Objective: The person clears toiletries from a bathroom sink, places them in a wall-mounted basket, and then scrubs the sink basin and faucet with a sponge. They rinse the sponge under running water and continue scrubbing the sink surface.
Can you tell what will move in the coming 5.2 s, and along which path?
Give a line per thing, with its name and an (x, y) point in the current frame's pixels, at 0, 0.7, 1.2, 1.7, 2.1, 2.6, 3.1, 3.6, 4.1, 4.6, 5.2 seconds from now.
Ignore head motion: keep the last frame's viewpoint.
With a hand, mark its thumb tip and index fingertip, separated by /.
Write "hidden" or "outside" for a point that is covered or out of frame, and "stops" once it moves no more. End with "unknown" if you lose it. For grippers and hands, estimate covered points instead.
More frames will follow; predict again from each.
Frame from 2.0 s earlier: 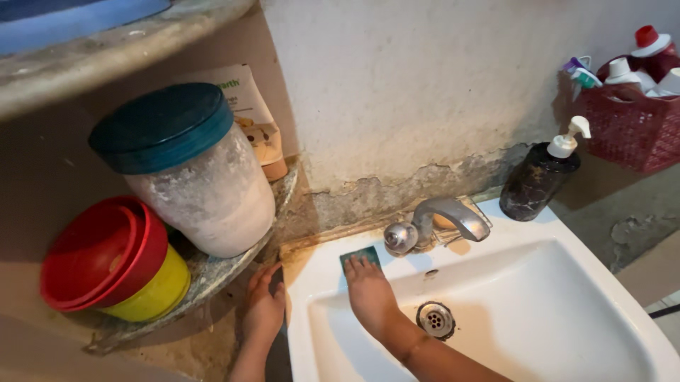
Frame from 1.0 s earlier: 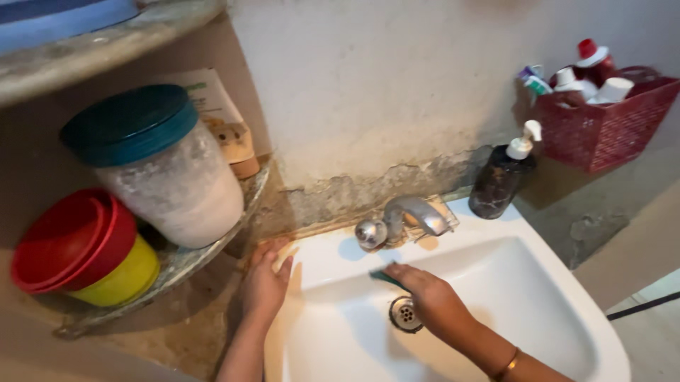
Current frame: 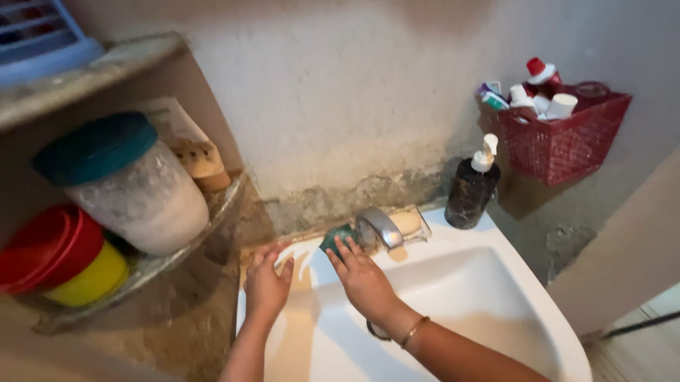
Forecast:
green scouring sponge: (338, 239) (364, 211) (361, 218) (421, 268) (491, 293) (492, 294) (427, 297) (418, 253) (412, 243) (416, 234) (404, 227)
wire soap dish with soap bar: (405, 224) (405, 224) (405, 224) (405, 224) (398, 228) (409, 246) (301, 279) (289, 255) (281, 259) stops
left hand: (290, 260)/(287, 244) (347, 249)/(333, 223) (349, 264)/(317, 245) (385, 294)/(374, 288) (400, 249)/(398, 240) (397, 277)/(403, 268) (294, 310)/(301, 303) (291, 282)/(285, 266) (337, 257)/(320, 230) (341, 255)/(329, 234) (341, 256)/(329, 229)
right hand: (348, 272)/(330, 248) (375, 212)/(352, 212) (377, 219)/(356, 217) (462, 285)/(423, 272) (531, 301)/(489, 288) (528, 297)/(488, 288) (463, 298)/(426, 291) (447, 269)/(417, 252) (420, 252)/(404, 244) (428, 249)/(403, 236) (413, 240)/(391, 228)

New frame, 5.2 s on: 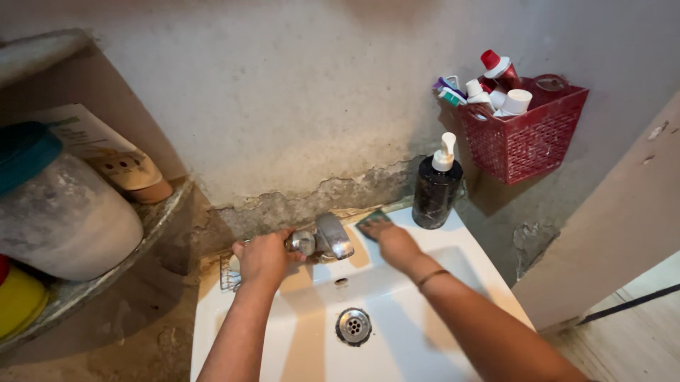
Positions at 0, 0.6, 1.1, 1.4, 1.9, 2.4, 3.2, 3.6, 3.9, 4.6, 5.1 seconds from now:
green scouring sponge: (373, 224) (375, 229) (377, 233) (391, 238) (390, 230) (385, 216) (383, 221) (381, 224) (363, 231) (373, 215) (360, 250)
right hand: (382, 238)/(359, 226) (300, 269)/(299, 275) (377, 250)/(370, 241) (390, 255)/(375, 245) (393, 243)/(379, 231) (382, 225)/(373, 213) (339, 239)/(339, 234) (382, 235)/(372, 226) (374, 245)/(359, 230) (374, 228)/(367, 221) (375, 264)/(358, 251)

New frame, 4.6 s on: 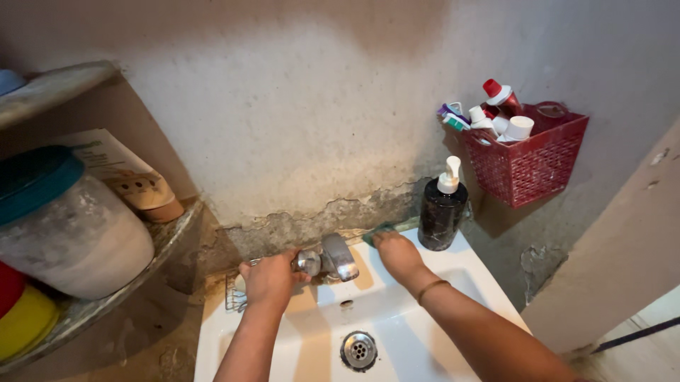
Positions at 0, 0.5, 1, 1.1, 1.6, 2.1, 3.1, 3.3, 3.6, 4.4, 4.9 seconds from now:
green scouring sponge: (378, 235) (365, 270) (365, 257) (380, 247) (349, 287) (445, 287) (407, 252) (445, 241) (419, 251) (432, 232) (427, 240)
black pump bottle: (442, 212) (442, 212) (442, 212) (442, 212) (442, 212) (442, 212) (363, 219) (365, 223) stops
left hand: (307, 279)/(298, 253) (307, 278)/(298, 252) (306, 278)/(298, 250) (306, 278)/(298, 250) (314, 280)/(296, 239) (412, 226)/(389, 180) (386, 227)/(329, 216) (392, 250)/(340, 240) (395, 278)/(361, 271) (314, 273)/(299, 248) (316, 275)/(304, 245)
right hand: (380, 247)/(373, 240) (380, 283)/(363, 270) (374, 276)/(364, 263) (383, 265)/(372, 250) (359, 308)/(347, 291) (468, 301)/(446, 284) (430, 268)/(404, 259) (460, 259)/(428, 252) (446, 260)/(415, 254) (449, 245)/(426, 236) (443, 256)/(420, 243)

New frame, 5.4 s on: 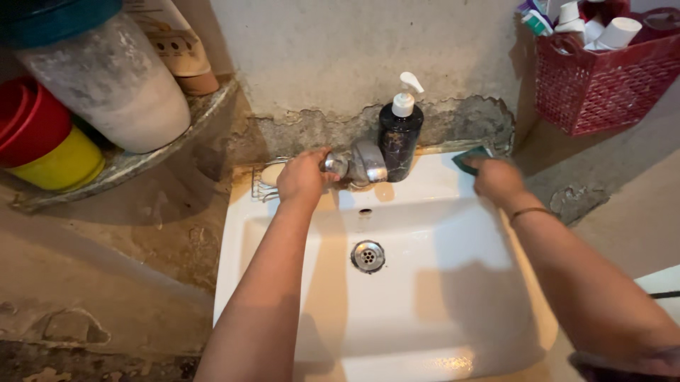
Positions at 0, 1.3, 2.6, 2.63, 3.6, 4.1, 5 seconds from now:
green scouring sponge: (472, 160) (427, 190) (479, 164) (478, 166) (398, 241) (380, 244) (297, 225)
left hand: (336, 180)/(327, 150) (335, 180)/(327, 150) (337, 181)/(327, 149) (338, 181)/(327, 150) (337, 179)/(328, 148) (339, 183)/(331, 151) (266, 188)/(260, 163)
right hand: (480, 183)/(460, 162) (455, 201)/(428, 190) (490, 181)/(474, 168) (487, 181)/(473, 169) (402, 250)/(390, 242) (373, 255)/(370, 254) (337, 221)/(334, 217)

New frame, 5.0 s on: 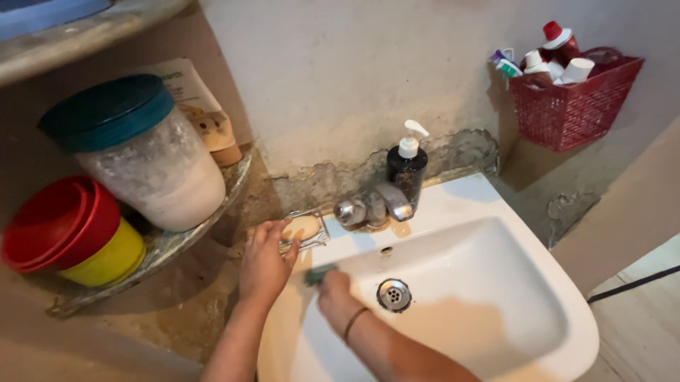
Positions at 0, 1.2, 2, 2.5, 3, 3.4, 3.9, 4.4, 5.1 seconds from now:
green scouring sponge: (319, 275) (343, 247) (362, 296) (436, 261) (321, 350) (331, 292) (304, 375) (275, 300) (264, 322)
left hand: (297, 243)/(288, 220) (287, 230)/(278, 210) (282, 252)/(271, 233) (300, 252)/(291, 231) (293, 254)/(284, 231) (265, 271)/(252, 251) (247, 275)/(245, 252) (229, 284)/(223, 262) (223, 285)/(219, 262)
right hand: (357, 264)/(353, 260) (343, 262)/(336, 251) (368, 309)/(350, 301) (437, 277)/(430, 272) (343, 353)/(332, 349) (333, 301)/(333, 300) (329, 371)/(304, 374) (292, 317)/(271, 313) (274, 340)/(260, 340)

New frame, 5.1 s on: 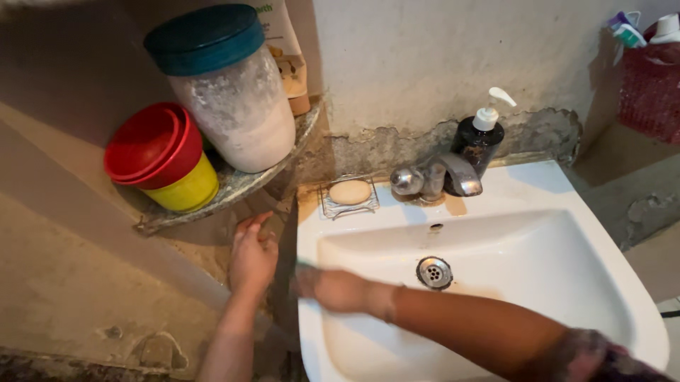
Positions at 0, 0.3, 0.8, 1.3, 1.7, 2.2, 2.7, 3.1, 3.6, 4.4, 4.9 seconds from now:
green scouring sponge: (303, 279) (307, 283) (394, 247) (392, 261) (465, 255) (369, 300) (399, 293) (403, 325) (385, 333) (505, 344) (397, 374)
left hand: (269, 238)/(267, 214) (275, 237)/(271, 214) (293, 238)/(289, 215) (322, 240)/(320, 220) (321, 239)/(316, 215) (347, 234)/(343, 210) (354, 231)/(352, 208) (351, 231)/(348, 209) (337, 231)/(334, 209) (333, 230)/(331, 207) (355, 221)/(355, 199)
right hand: (311, 298)/(297, 295) (325, 301)/(301, 292) (414, 267)/(404, 256) (400, 279)/(384, 269) (466, 271)/(459, 267) (387, 309)/(376, 308) (412, 304)/(400, 301) (422, 328)/(404, 326) (405, 340)/(383, 340) (509, 350)/(491, 357) (424, 370)/(404, 378)

